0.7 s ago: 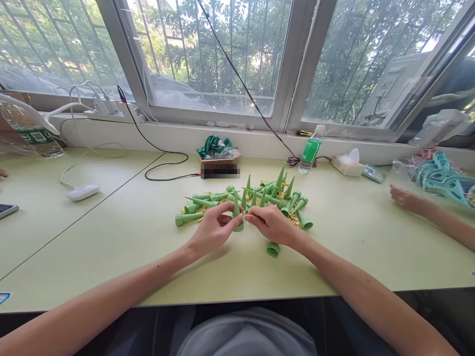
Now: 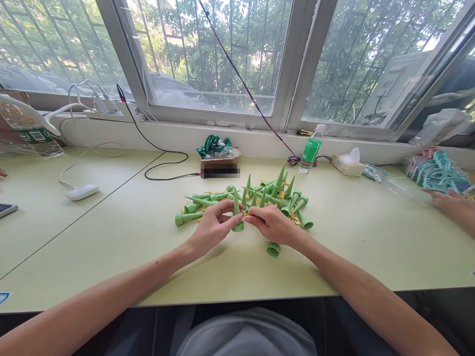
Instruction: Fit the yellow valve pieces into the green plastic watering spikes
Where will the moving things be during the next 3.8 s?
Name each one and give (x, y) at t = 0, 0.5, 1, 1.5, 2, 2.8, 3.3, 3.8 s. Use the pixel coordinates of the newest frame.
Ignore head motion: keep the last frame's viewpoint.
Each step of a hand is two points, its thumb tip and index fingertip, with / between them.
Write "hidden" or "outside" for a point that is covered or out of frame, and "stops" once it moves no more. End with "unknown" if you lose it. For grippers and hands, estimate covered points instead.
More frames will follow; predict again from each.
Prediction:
green plastic watering spike: (237, 214) (237, 214) (237, 214) (244, 215) (245, 215) (256, 201) (275, 186) (278, 181)
left hand: (246, 214)/(244, 211) (245, 215)/(243, 210) (244, 217)/(242, 214) (246, 224)/(244, 210) (245, 224)/(246, 213) (241, 217)/(240, 215) (241, 219)/(242, 222) (242, 221)/(243, 224)
right hand: (246, 217)/(258, 226) (246, 218)/(258, 227) (245, 218)/(259, 228) (243, 220)/(251, 223) (245, 221)/(257, 225) (261, 200)/(260, 203) (279, 186)/(277, 188) (282, 183)/(281, 182)

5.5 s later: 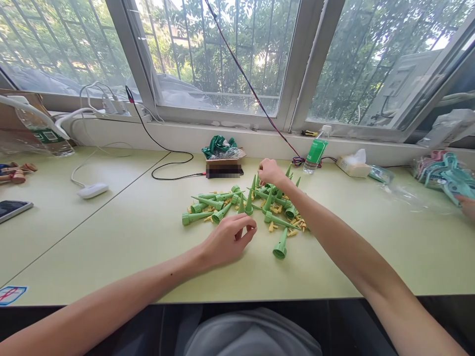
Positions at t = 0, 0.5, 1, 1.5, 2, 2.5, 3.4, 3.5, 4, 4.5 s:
green plastic watering spike: (281, 245) (281, 245) (281, 245) (281, 245) (281, 245) (281, 245) (281, 245) (281, 245) (281, 248) (264, 249)
left hand: (253, 229)/(254, 234) (253, 230)/(254, 235) (253, 230)/(254, 235) (253, 230)/(253, 236) (240, 210)/(239, 212) (238, 213)/(237, 205) (230, 206)/(226, 204) (230, 209)/(226, 209) (233, 205)/(230, 208) (249, 218)/(233, 236)
right hand: (253, 175)/(258, 176) (249, 178)/(255, 180) (248, 179)/(254, 184) (255, 160)/(255, 167) (254, 212)/(264, 224) (268, 204)/(272, 212) (275, 192)/(285, 204) (272, 196)/(283, 208) (279, 263)/(274, 251) (259, 260)/(255, 256)

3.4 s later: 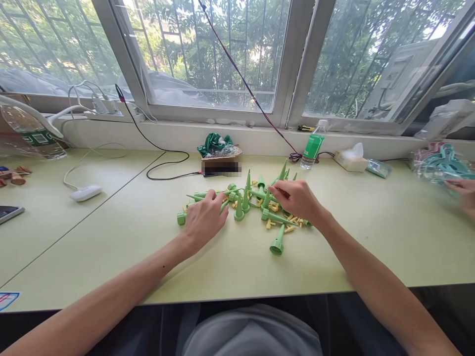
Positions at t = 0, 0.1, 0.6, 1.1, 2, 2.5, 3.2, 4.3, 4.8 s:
green plastic watering spike: (278, 241) (278, 241) (275, 246) (256, 248) (241, 235) (240, 218) (246, 227) (245, 224) (241, 215)
small yellow valve piece: hidden hidden hidden hidden hidden (286, 240) (286, 240) (281, 240) (253, 215)
left hand: (227, 205)/(223, 203) (227, 208)/(223, 208) (229, 203)/(226, 207) (245, 216)/(230, 235) (253, 218)/(249, 233) (245, 210)/(241, 218) (253, 221)/(245, 226) (253, 218)/(244, 224) (246, 211)/(236, 217)
right hand: (271, 189)/(281, 201) (269, 193)/(280, 205) (276, 261)/(272, 249) (256, 258)/(252, 254) (246, 243)/(242, 239) (254, 215)/(261, 218) (273, 227)/(282, 228) (275, 241)/(281, 233) (254, 209)/(258, 212)

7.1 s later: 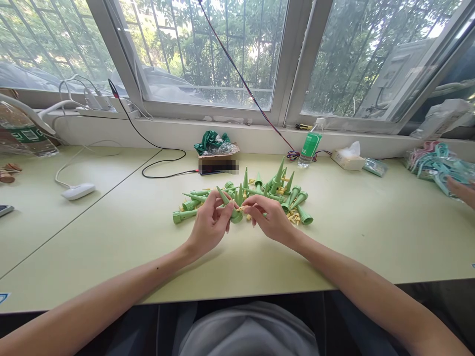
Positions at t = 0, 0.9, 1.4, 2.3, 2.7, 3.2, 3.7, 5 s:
green plastic watering spike: (230, 207) (237, 215) (231, 209) (233, 212) (230, 209) (233, 213) stops
left hand: (234, 203)/(229, 206) (242, 214)/(238, 214) (236, 202)/(231, 205) (238, 209)/(233, 209) (236, 202)/(231, 205) (239, 207)/(234, 208) (239, 213)/(236, 212) (238, 208)/(233, 209)
right hand: (244, 207)/(244, 211) (245, 209)/(261, 221) (240, 213)/(240, 207) (242, 212)/(257, 221) (239, 217)/(245, 217) (241, 215)/(252, 221) (244, 210)/(255, 222) (242, 214)/(243, 215)

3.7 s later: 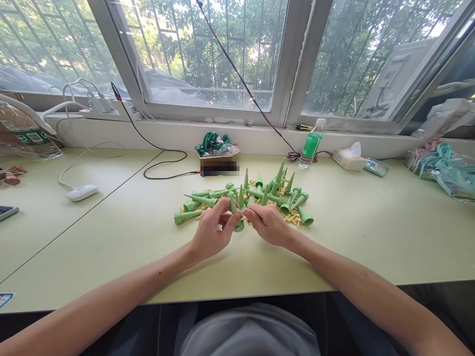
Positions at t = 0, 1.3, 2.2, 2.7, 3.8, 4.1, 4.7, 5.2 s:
left hand: (240, 214)/(237, 213) (239, 209)/(234, 210) (237, 204)/(233, 206) (236, 203)/(232, 206) (238, 209)/(236, 213) (238, 208)/(237, 212) (238, 208)/(236, 212) (238, 204)/(234, 211)
right hand: (245, 210)/(255, 223) (243, 215)/(244, 216) (241, 216)/(244, 218) (241, 216)/(242, 216) (245, 212)/(255, 225) (245, 212)/(253, 225) (243, 213)/(249, 221) (241, 216)/(242, 216)

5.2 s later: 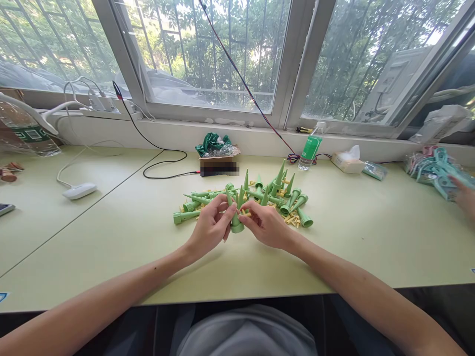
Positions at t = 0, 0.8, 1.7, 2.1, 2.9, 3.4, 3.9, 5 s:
right hand: (241, 217)/(242, 217) (241, 217)/(243, 220) (240, 224)/(242, 222) (240, 220)/(244, 222) (240, 217)/(250, 226) (241, 217)/(253, 232) (240, 222)/(240, 216) (242, 216)/(247, 223)

